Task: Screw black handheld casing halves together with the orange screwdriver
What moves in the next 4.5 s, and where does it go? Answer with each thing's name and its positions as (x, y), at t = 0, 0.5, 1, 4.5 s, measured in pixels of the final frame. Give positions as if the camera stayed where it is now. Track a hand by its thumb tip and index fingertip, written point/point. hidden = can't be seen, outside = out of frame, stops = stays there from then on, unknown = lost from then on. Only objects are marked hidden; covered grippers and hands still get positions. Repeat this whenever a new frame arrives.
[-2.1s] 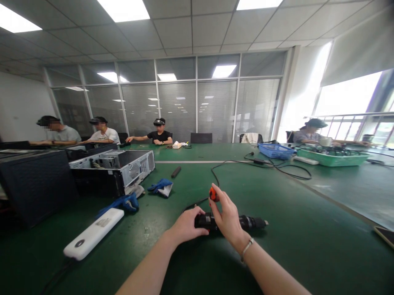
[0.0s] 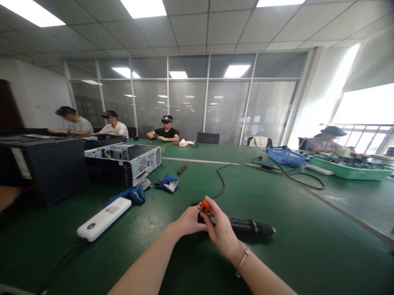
orange-handled screwdriver: (205, 208) (210, 209) (205, 211) (201, 217)
right hand: (207, 217)/(206, 200) (211, 218)/(212, 204) (207, 217)/(206, 203) (205, 220)/(197, 206)

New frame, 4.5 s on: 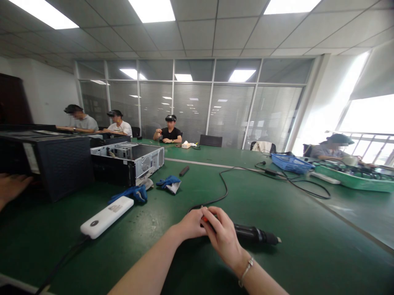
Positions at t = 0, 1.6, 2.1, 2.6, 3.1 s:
orange-handled screwdriver: (204, 220) (205, 230) (221, 273) (224, 266) (224, 266)
black plastic casing half: (233, 229) (231, 228) (229, 225) (229, 224) (228, 222)
right hand: (208, 223)/(201, 209) (208, 237)/(202, 221) (219, 281)/(204, 262) (241, 232)/(239, 217) (240, 233)/(233, 219)

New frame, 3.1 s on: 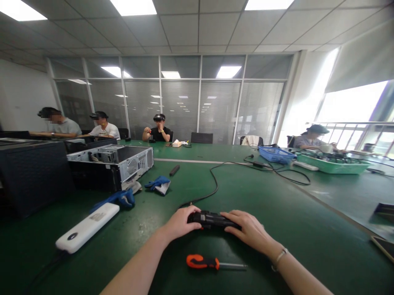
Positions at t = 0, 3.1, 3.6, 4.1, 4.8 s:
black corded electric driver body: (222, 222) (317, 214) (317, 214) (317, 214) hidden
black plastic casing half: (215, 218) hidden (233, 208) (214, 231) (218, 237)
left hand: (201, 228)/(202, 215) (193, 220)/(194, 218) (196, 222)/(195, 206) (198, 245)/(200, 221) (199, 253)/(200, 229)

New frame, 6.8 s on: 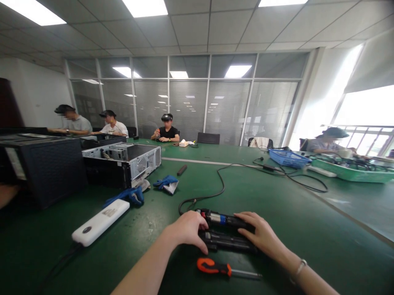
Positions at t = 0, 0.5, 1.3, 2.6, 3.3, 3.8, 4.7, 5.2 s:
orange-handled screwdriver: (225, 270) (225, 270) (225, 270) (225, 270) (225, 270) (225, 270) (225, 270) (217, 271)
black plastic casing half: (227, 241) (225, 242) (220, 213) (217, 216) (217, 217) (218, 215) (225, 221) (225, 222)
left hand: (210, 255)/(209, 234) (209, 257)/(208, 238) (206, 222)/(206, 202) (200, 219)/(204, 208) (200, 220)/(204, 209) (201, 220)/(205, 206) (208, 224)/(211, 212) (208, 227)/(212, 215)
right hand: (241, 229)/(234, 216) (238, 253)/(231, 239) (238, 222)/(232, 210) (230, 223)/(224, 214) (230, 223)/(225, 214) (230, 223)/(225, 213) (237, 231)/(233, 215) (215, 283)/(209, 273)

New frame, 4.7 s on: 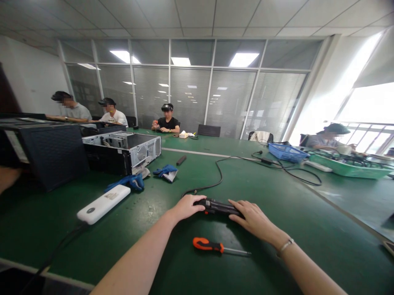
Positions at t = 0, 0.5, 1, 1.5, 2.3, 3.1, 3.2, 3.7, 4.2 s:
orange-handled screwdriver: (219, 247) (212, 248) (228, 193) (215, 197) (216, 199) stops
right hand: (232, 216)/(229, 202) (209, 258)/(204, 250) (229, 197)/(234, 179) (221, 204)/(215, 186) (220, 206)/(216, 188) (219, 207)/(220, 189) (217, 207)/(218, 192) (220, 207)/(217, 194) (221, 207)/(219, 192)

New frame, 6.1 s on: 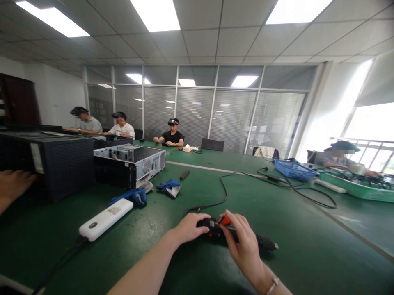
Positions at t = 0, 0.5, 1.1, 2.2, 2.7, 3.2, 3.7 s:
orange-handled screwdriver: (223, 220) (223, 220) (225, 221) (239, 213) (230, 210) (222, 199) (225, 202)
right hand: (227, 228)/(226, 213) (229, 229)/(227, 212) (226, 229)/(228, 212) (240, 217)/(252, 201) (232, 213)/(238, 196) (221, 201)/(223, 184) (223, 204)/(226, 188)

